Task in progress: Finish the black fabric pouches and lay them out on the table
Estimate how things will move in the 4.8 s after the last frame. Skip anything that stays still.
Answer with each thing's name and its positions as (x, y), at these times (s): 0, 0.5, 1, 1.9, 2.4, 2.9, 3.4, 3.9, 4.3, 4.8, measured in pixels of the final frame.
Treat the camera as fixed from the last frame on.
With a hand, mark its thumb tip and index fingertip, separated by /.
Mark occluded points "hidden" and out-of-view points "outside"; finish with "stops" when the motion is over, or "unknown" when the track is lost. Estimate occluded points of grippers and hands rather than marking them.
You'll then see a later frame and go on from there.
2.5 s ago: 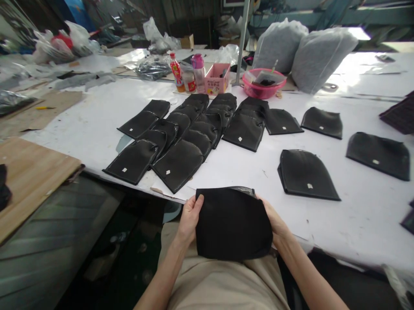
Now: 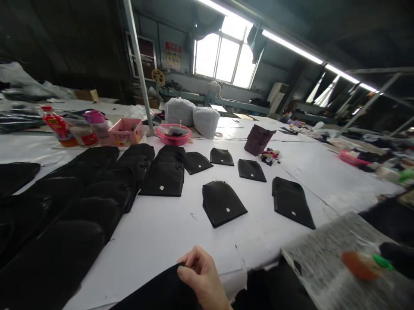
black fabric pouch: (165, 294) (157, 309) outside outside outside outside outside outside outside outside
right hand: (176, 273)/(189, 271) (173, 286)/(186, 279) outside outside outside outside outside/(142, 302) outside/(142, 304) outside outside

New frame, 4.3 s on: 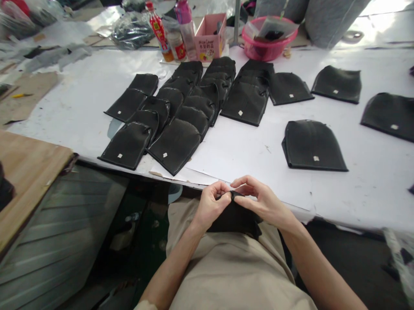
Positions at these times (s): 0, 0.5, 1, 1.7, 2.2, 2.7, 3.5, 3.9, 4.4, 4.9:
black fabric pouch: (233, 217) (233, 213) (232, 214) (224, 205) stops
left hand: (230, 194)/(228, 197) (232, 190)/(231, 196) (233, 194)/(230, 196) (209, 186)/(206, 190) (209, 186)/(206, 189) (205, 185)/(202, 190) (203, 185)/(200, 191) (203, 186)/(198, 191) stops
right hand: (235, 197)/(234, 189) (238, 193)/(240, 196) (238, 193)/(241, 197) (238, 196)/(243, 202) (240, 191)/(246, 200) (240, 188)/(243, 191) (245, 187)/(249, 194) (243, 188)/(248, 195) (239, 193)/(245, 196) (238, 199)/(249, 205)

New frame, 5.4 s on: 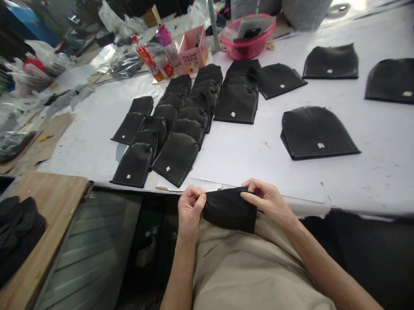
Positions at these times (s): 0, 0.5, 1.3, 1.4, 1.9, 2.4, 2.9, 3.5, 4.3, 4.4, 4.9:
black fabric pouch: (229, 209) (230, 208) (230, 214) (228, 215) (221, 218) (220, 220) (227, 222) stops
left hand: (205, 194)/(199, 201) (205, 194)/(203, 187) (227, 202)/(221, 204) (224, 198)/(221, 205) (226, 200)/(222, 208) (228, 201)/(223, 206) (231, 205)/(225, 207) (232, 206)/(226, 208) (228, 203)/(226, 207) stops
right hand: (243, 193)/(253, 198) (241, 194)/(251, 199) (237, 205)/(244, 205) (235, 206)/(241, 207) (229, 209)/(232, 214) (229, 210)/(233, 214) (230, 203)/(233, 200) (235, 206)/(233, 199) (235, 213)/(239, 209) (234, 216)/(239, 211) (233, 216)/(238, 214)

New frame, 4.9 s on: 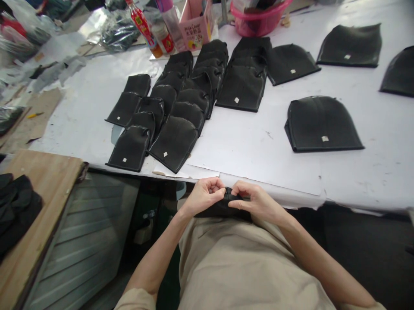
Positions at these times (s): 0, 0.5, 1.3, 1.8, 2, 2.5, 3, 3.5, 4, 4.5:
black fabric pouch: (223, 208) (221, 207) (221, 207) (222, 208) (222, 208) (222, 208) (221, 208) (222, 208) (216, 205) (213, 205)
left hand: (225, 190)/(223, 194) (230, 197)/(223, 193) (229, 194)/(226, 196) (229, 197)/(221, 199) (229, 196)/(225, 197) (231, 195)/(231, 196) (230, 193)/(229, 198) (226, 190)/(216, 200) (210, 187)/(200, 199) (201, 184)/(197, 196)
right hand: (230, 203)/(234, 201) (233, 192)/(236, 194) (234, 188)/(235, 193) (233, 189)/(235, 193) (235, 192)/(232, 196) (237, 188)/(236, 191) (235, 187)/(237, 191) (233, 188)/(235, 192) (227, 197)/(234, 196) (226, 192)/(235, 197)

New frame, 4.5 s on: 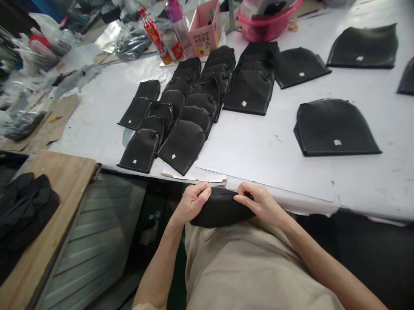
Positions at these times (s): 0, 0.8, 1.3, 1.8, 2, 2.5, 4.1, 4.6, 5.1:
black fabric pouch: (221, 208) (224, 206) (227, 203) (230, 206) (235, 204) (234, 197) (194, 195) outside hidden
black fabric pouch: (334, 128) (334, 128) (334, 128) (334, 128) (334, 128) (334, 128) (334, 128) (334, 128) (342, 124)
left hand: (209, 187)/(205, 199) (203, 186)/(196, 197) (199, 184)/(193, 196) (200, 188)/(196, 202) (200, 191)/(201, 203) (229, 180)/(218, 192) (187, 226)/(204, 205) unknown
right hand: (235, 195)/(243, 201) (234, 195)/(243, 196) (245, 180)/(252, 183) (253, 172)/(252, 185) (254, 167)/(261, 182) (244, 160)/(257, 177) unknown

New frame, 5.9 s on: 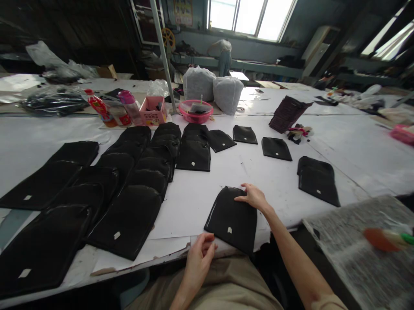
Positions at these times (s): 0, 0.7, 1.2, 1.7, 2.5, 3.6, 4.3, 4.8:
black fabric pouch: (233, 218) (220, 224) (208, 233) (210, 221) (209, 246) (196, 250) (198, 256) (197, 285)
left hand: (215, 243)/(214, 238) (201, 221)/(191, 206) (201, 229)/(199, 223) (175, 264)/(177, 264) (170, 234)/(169, 226) unknown
right hand: (237, 197)/(241, 188) (228, 212)/(231, 207) (215, 219)/(219, 216) (235, 198)/(238, 195) (213, 212)/(208, 214) (212, 214)/(216, 218) (211, 214)/(216, 220) (214, 229)/(218, 235)

